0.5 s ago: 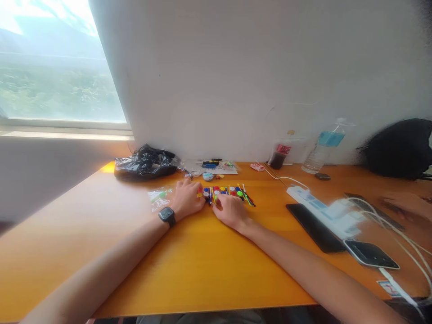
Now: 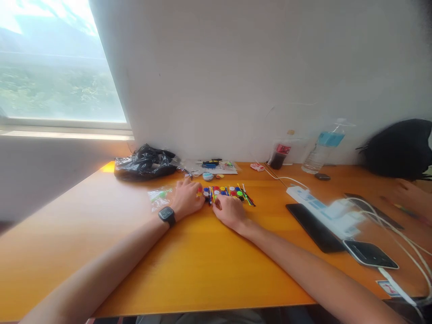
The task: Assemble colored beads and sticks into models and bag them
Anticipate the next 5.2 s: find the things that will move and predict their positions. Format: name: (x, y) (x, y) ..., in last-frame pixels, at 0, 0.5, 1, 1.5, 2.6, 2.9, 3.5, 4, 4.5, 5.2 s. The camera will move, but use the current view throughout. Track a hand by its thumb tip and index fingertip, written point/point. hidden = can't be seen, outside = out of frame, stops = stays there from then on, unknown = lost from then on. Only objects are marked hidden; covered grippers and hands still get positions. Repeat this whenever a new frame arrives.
yellow stick: (213, 195) (213, 195) (213, 195) (212, 195) (213, 187) (221, 173) (216, 217) (216, 216) (215, 218) (215, 221)
yellow bead: hidden hidden hidden hidden hidden (207, 188) (210, 215) (210, 215) stops
left hand: (201, 195)/(201, 193) (203, 193)/(201, 191) (203, 193)/(202, 190) (200, 196)/(201, 194) (203, 192)/(204, 190) (213, 191)/(212, 187) (217, 223)/(215, 213) (213, 220)/(216, 213) (213, 222)/(215, 221) (214, 220)/(213, 216)
right hand: (216, 202)/(218, 205) (217, 205)/(217, 204) (217, 205)/(217, 204) (217, 205)/(216, 204) (217, 193)/(215, 189) (225, 183)/(224, 185) (221, 217)/(222, 222) (223, 218)/(221, 222) (221, 219)/(218, 223) (233, 210)/(224, 192)

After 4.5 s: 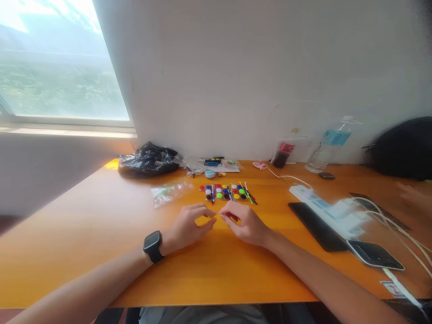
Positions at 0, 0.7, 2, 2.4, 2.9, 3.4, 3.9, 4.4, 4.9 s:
clear plastic bag: (170, 193) (170, 193) (170, 193) (170, 193) (173, 190) (179, 184) (200, 199) (200, 204) (211, 209)
yellow stick: (217, 215) (217, 218) (217, 215) (217, 213) (220, 204) (224, 191) (224, 179) (220, 200) (215, 224)
yellow bead: (213, 215) (216, 213) (216, 214) (216, 213) (221, 204) (224, 190) (229, 179) hidden hidden
left hand: (215, 220)/(217, 218) (216, 218)/(215, 213) (217, 215)/(215, 211) (216, 216)/(217, 209) (190, 196)/(181, 179) (186, 184)/(188, 176) (207, 209)/(208, 189) (210, 212)/(212, 192) (205, 204)/(215, 192)
right hand: (223, 217)/(220, 220) (235, 208)/(227, 190) (220, 221)/(216, 208) (220, 217)/(218, 214) (227, 205)/(225, 209) (237, 194)/(232, 191) (241, 175)/(239, 175) (201, 196)/(204, 202) (217, 178)/(219, 182)

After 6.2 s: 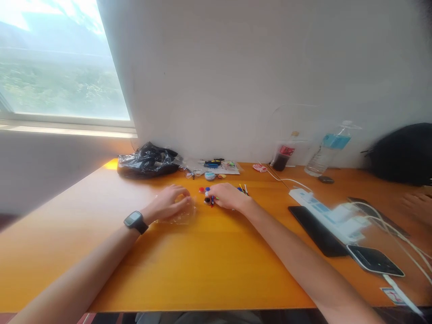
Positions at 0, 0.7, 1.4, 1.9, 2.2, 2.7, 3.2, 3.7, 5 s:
clear plastic bag: (177, 211) (168, 211) stops
blue stick: (212, 197) (211, 198) (215, 182) hidden hidden hidden (224, 196) (218, 202) (206, 214)
blue bead: (207, 189) (207, 189) (207, 189) (208, 188) (207, 188) (203, 187) (209, 211) stops
left hand: (191, 198)/(190, 200) (201, 213)/(208, 205) (206, 221)/(213, 204) (206, 222)/(214, 204) (203, 214)/(212, 203) (199, 194)/(198, 187) (216, 216)/(217, 207) (213, 215)/(214, 207) (212, 214)/(214, 210)
right hand: (214, 200)/(212, 205) (212, 200)/(210, 203) (216, 179)/(214, 179) (210, 186)/(209, 186) (209, 188)/(208, 188) (205, 185)/(204, 187) (228, 194)/(220, 194) (224, 207)/(210, 200) (218, 213)/(217, 215)

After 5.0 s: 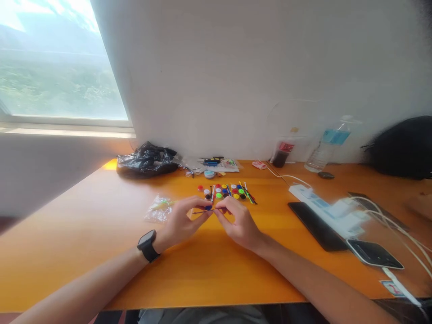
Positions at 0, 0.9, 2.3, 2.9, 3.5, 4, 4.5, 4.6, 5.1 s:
clear plastic bag: (166, 210) (166, 210) (166, 210) (172, 210) (183, 216) (194, 223) (196, 222) (195, 222) (199, 222)
blue stick: (205, 212) (212, 215) (219, 207) (220, 204) (215, 209) (211, 209) (214, 213) (216, 213) (217, 217)
blue bead: (209, 208) (211, 210) (219, 209) (217, 208) (214, 208) (213, 209) (221, 213) (222, 214) (221, 218)
left hand: (211, 212)/(213, 208) (210, 211)/(209, 206) (189, 190)/(193, 186) (194, 211)/(200, 214) (210, 241)/(215, 224) (206, 243)/(211, 215) (205, 239)/(212, 203) (206, 238)/(212, 203) (208, 237)/(213, 202)
right hand: (217, 211)/(216, 213) (228, 207)/(222, 188) (219, 202)/(218, 206) (221, 200)/(221, 210) (218, 206)/(211, 212) (212, 213)/(210, 215) (215, 215)/(216, 221) (219, 214)/(218, 220) (219, 218)/(225, 227)

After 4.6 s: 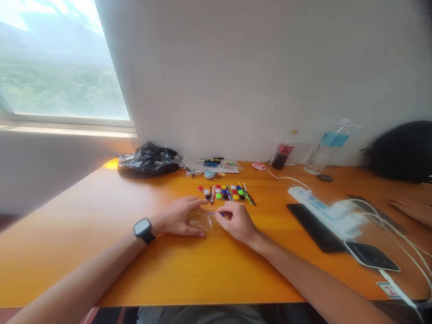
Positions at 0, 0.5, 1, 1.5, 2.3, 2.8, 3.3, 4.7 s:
clear plastic bag: (196, 221) (199, 221) (200, 220) (201, 220) (202, 219) (201, 220) (209, 221) (203, 219)
yellow stick: hidden hidden hidden hidden hidden (192, 228) (204, 235) (191, 229)
yellow bead: hidden hidden hidden hidden hidden (186, 232) (204, 238) (193, 228)
blue stick: (216, 213) (216, 217) (213, 216) (210, 214) (206, 217) (203, 220) (211, 220) (206, 224)
blue bead: (222, 214) (221, 218) (217, 216) (214, 214) (206, 216) (202, 220) (211, 220) (201, 223)
left hand: (205, 238)/(212, 203) (208, 236)/(213, 202) (209, 236)/(213, 202) (209, 239)/(214, 201) (210, 219)/(213, 197) (205, 200)/(207, 192) (214, 231)/(217, 213) (204, 201)/(202, 208)
right hand: (218, 214)/(217, 220) (219, 217)/(225, 227) (221, 216)/(213, 220) (219, 210)/(214, 211) (218, 216)/(210, 210) (215, 211)/(211, 206) (218, 209)/(216, 191) (220, 208)/(215, 194)

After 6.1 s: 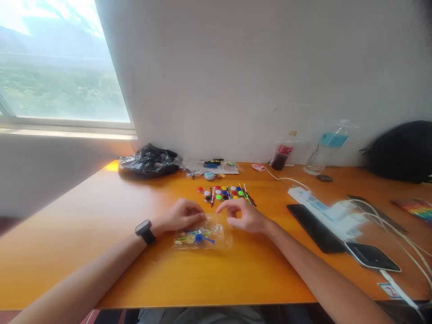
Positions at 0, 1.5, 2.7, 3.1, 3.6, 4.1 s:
yellow bead: (190, 240) (181, 243) stops
black stick: (211, 193) hidden (208, 181) (205, 184) (206, 195) (206, 199)
left hand: (206, 216)/(204, 220) (208, 203)/(211, 197) (205, 200)/(204, 196) (204, 199)/(204, 194) (206, 203)/(207, 199) (207, 203)/(207, 203)
right hand: (228, 221)/(217, 214) (212, 193)/(213, 195) (207, 185)/(209, 187) (206, 193)/(202, 189) (208, 200)/(204, 197) (207, 204)/(206, 199)

